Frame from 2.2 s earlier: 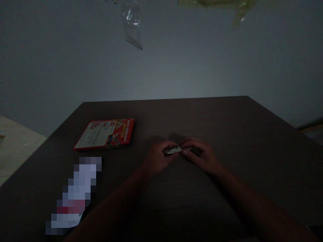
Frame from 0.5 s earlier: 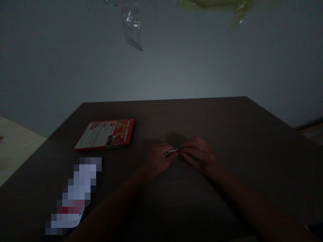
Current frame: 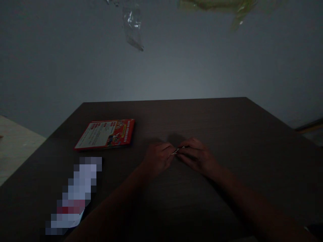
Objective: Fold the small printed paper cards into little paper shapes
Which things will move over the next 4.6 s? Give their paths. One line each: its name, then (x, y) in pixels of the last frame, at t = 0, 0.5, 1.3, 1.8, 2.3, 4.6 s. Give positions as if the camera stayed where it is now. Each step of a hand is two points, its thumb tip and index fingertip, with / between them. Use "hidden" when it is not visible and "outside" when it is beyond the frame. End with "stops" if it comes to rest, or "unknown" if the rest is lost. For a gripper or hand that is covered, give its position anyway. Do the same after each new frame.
small folded red paper boat: (176, 152) (175, 148) (172, 153) (173, 148) (178, 145) (171, 148)
left hand: (174, 154)/(176, 154) (173, 143)/(174, 149) (172, 139)/(174, 150) (167, 138)/(173, 148) (173, 148)/(172, 143) unknown
right hand: (181, 157)/(176, 154) (180, 151)/(177, 150) (174, 171)/(169, 162) (179, 154)/(172, 154) (183, 148)/(176, 147) (177, 163)/(171, 159)

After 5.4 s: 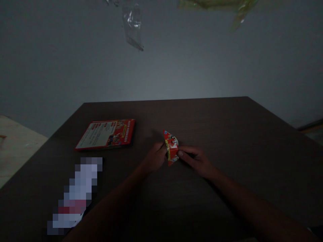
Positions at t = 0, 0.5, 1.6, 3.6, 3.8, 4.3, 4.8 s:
small folded red paper boat: (172, 147) (176, 144) (157, 134) stops
left hand: (171, 145)/(172, 152) (170, 142)/(169, 152) (154, 135)/(153, 141) unknown
right hand: (179, 154)/(171, 154) (184, 146)/(179, 147) (181, 144)/(178, 142) stops

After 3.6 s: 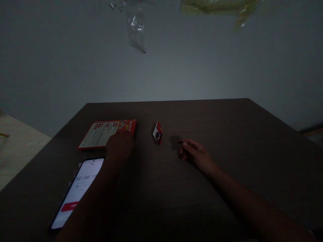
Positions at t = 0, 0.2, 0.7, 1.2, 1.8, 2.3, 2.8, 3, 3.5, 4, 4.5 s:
small folded red paper boat: (157, 133) (157, 133) (157, 133) (157, 133) (157, 132) (156, 132) (158, 131) (157, 129) stops
red and white printed paper card: (108, 134) (108, 134) (108, 134) (109, 133) (181, 138) (184, 138) (193, 135) (191, 135) (190, 135) (184, 136) (185, 140)
right hand: (184, 143)/(179, 143) (184, 143)/(179, 143) (184, 144)/(179, 143) (184, 144)/(179, 143) (203, 132)/(186, 132) (200, 134)/(196, 130) (207, 134)/(206, 131) (206, 134)/(205, 132) (204, 135)/(203, 131) (200, 135)/(195, 134) (198, 139)/(195, 135)

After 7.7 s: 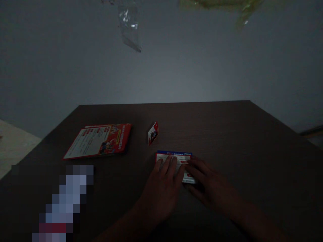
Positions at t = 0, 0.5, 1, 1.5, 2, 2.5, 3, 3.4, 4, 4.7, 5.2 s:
left hand: (180, 185)/(185, 167) (180, 187)/(182, 166) (182, 189)/(183, 167) (186, 189)/(183, 169) (187, 188)/(183, 167) stops
right hand: (192, 186)/(184, 168) (189, 185)/(182, 168) (188, 172)/(184, 155) (184, 165)/(173, 151) (184, 166)/(173, 150) (184, 166)/(173, 151) (183, 165)/(173, 151) (182, 163)/(172, 150) (181, 162)/(173, 152) (193, 154)/(184, 145) (193, 157)/(182, 148)

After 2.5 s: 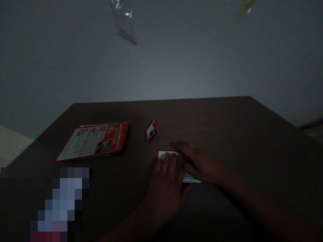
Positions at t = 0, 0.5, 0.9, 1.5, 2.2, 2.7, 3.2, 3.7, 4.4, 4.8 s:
right hand: (186, 164)/(174, 148) (185, 163)/(174, 149) (184, 161)/(173, 148) (183, 160)/(174, 150) (196, 151)/(185, 142) (196, 154)/(184, 145) (189, 154)/(177, 145) (188, 155)/(177, 146) (196, 149)/(192, 142) (193, 151)/(190, 144)

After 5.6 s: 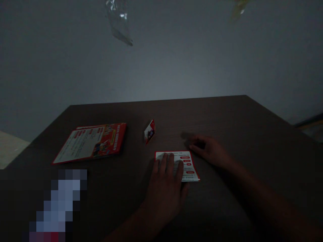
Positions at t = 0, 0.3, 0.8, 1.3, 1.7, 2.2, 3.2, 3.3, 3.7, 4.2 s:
left hand: (189, 184)/(183, 163) (189, 184)/(183, 162) (189, 184)/(182, 164) (188, 186)/(179, 172) (176, 185)/(174, 186) (170, 193)/(170, 196) (172, 184)/(177, 182) (172, 184)/(176, 182) (166, 188)/(172, 182) (154, 178)/(157, 180)
right hand: (191, 147)/(188, 143) (184, 156)/(177, 153) (182, 159)/(173, 153) (182, 158)/(175, 154) (182, 159)/(175, 155) (181, 164)/(175, 154) (179, 175)/(171, 152) stops

